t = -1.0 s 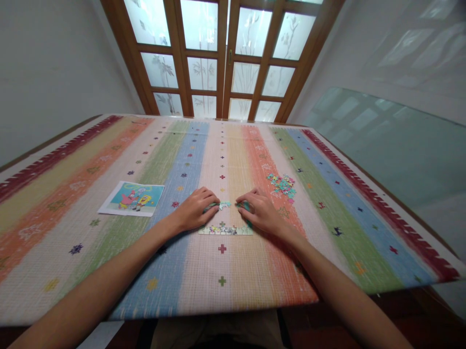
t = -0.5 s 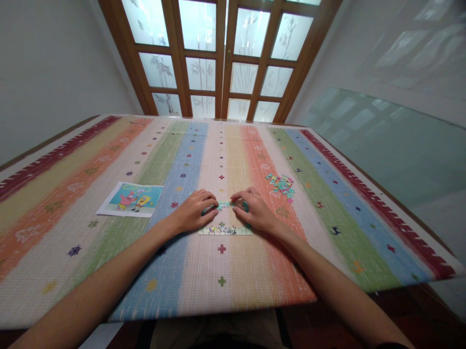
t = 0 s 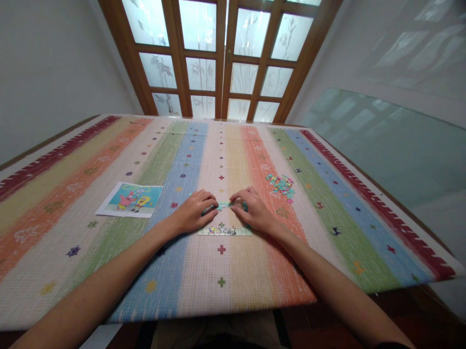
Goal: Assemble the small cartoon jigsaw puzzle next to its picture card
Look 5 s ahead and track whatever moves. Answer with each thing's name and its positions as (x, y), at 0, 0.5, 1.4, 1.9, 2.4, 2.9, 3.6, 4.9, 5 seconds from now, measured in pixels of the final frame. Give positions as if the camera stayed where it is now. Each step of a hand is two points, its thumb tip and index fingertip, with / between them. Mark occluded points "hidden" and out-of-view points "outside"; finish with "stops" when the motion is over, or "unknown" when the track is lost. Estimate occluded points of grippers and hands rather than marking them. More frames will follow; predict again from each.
left hand: (218, 211)/(219, 211) (218, 211)/(219, 210) (218, 211)/(224, 207) (216, 211)/(222, 207) (215, 211)/(221, 207) (194, 200)/(195, 194) (212, 204)/(214, 205) (215, 206)/(216, 200) (213, 205)/(215, 201)
right hand: (233, 207)/(229, 203) (231, 209)/(227, 211) (236, 212)/(227, 212) (237, 216)/(229, 217) (241, 214)/(233, 217) (253, 201)/(245, 201) (243, 207)/(238, 206) (240, 212)/(238, 207) (241, 211)/(239, 206)

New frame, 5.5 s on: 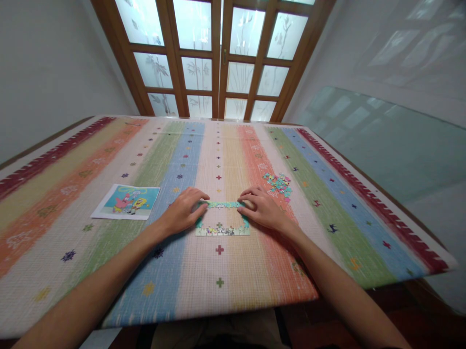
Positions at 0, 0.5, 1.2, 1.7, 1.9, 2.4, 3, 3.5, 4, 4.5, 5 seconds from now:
left hand: (207, 205)/(209, 203) (206, 209)/(208, 208) (206, 208)/(208, 208) (201, 206)/(207, 206) (201, 206)/(205, 203) (199, 233)/(205, 197) stops
right hand: (239, 209)/(237, 205) (238, 208)/(237, 206) (246, 205)/(241, 207) (246, 209)/(236, 209) (244, 211)/(236, 209) (246, 237)/(238, 197) (246, 238)/(238, 210) (246, 236)/(239, 209) (246, 235)/(239, 205) (247, 231)/(240, 209) (247, 228)/(239, 208)

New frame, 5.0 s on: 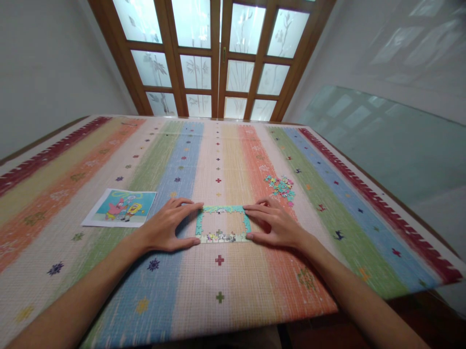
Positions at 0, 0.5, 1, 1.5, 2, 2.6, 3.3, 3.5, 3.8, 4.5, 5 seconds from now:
right hand: (248, 236)/(240, 214) (249, 237)/(239, 214) (247, 238)/(240, 214) (249, 236)/(239, 210) (250, 240)/(245, 198) (250, 239)/(243, 198) (249, 239)/(242, 198) (248, 238)/(241, 199) (247, 238)/(240, 199) (245, 237)/(238, 200) (252, 239)/(242, 203)

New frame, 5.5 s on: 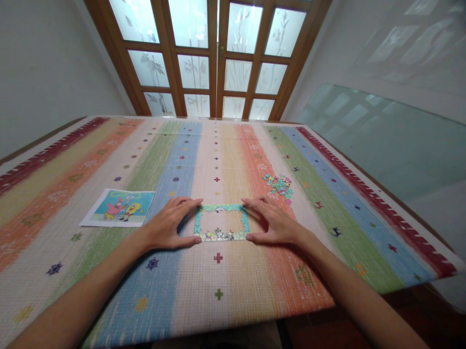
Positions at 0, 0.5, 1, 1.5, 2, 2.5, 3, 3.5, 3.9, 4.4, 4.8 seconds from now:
left hand: (198, 238)/(203, 202) (199, 236)/(202, 201) (197, 237)/(202, 202) (198, 235)/(202, 203) (196, 234)/(203, 202) (198, 230)/(202, 202) (197, 234)/(202, 203) (198, 224)/(201, 201) (196, 233)/(202, 202) (196, 225)/(201, 201) (186, 208)/(178, 223)
right hand: (250, 236)/(239, 199) (248, 236)/(239, 201) (249, 237)/(237, 205) (247, 235)/(236, 206) (247, 235)/(237, 207) (245, 233)/(238, 205) (247, 235)/(236, 207) (246, 230)/(238, 203) (247, 234)/(237, 206) (246, 230)/(238, 203) (279, 181)/(275, 178)

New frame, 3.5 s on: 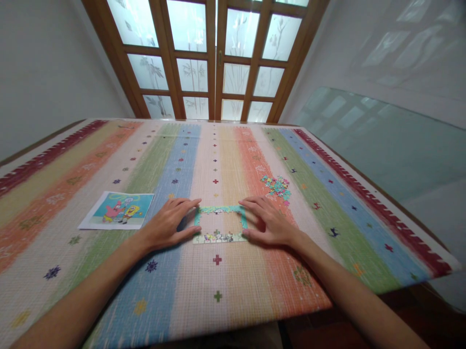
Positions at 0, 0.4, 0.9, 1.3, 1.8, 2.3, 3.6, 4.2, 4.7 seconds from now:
small cartoon puzzle piece: hidden hidden hidden hidden (282, 175) (280, 176) (218, 213) stops
left hand: (197, 226)/(200, 203) (195, 235)/(201, 204) (196, 227)/(201, 203) (185, 210)/(177, 226) (189, 215)/(188, 221) (189, 216)/(193, 217) (196, 220)/(199, 218) (196, 222)/(202, 213) (199, 232)/(205, 214)
right hand: (245, 231)/(237, 205) (246, 236)/(236, 208) (245, 231)/(237, 205) (277, 182)/(273, 180) (282, 176)/(278, 177) (282, 178)/(278, 178) (220, 213)/(220, 215) (222, 215)/(221, 215) (220, 218)/(219, 219)

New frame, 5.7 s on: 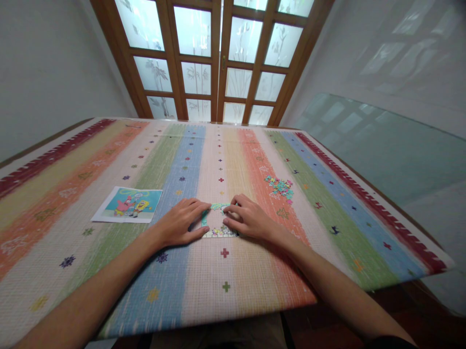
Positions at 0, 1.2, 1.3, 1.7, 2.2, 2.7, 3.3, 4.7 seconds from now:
small cartoon puzzle piece: hidden hidden hidden hidden hidden (269, 185) (267, 187) (230, 211)
right hand: (225, 221)/(223, 215) (286, 192)/(283, 193) (285, 193)/(284, 194) (282, 194)/(283, 196) (280, 191)/(277, 191) (270, 187)/(268, 186) (267, 190)/(265, 190) (232, 214)/(228, 212)

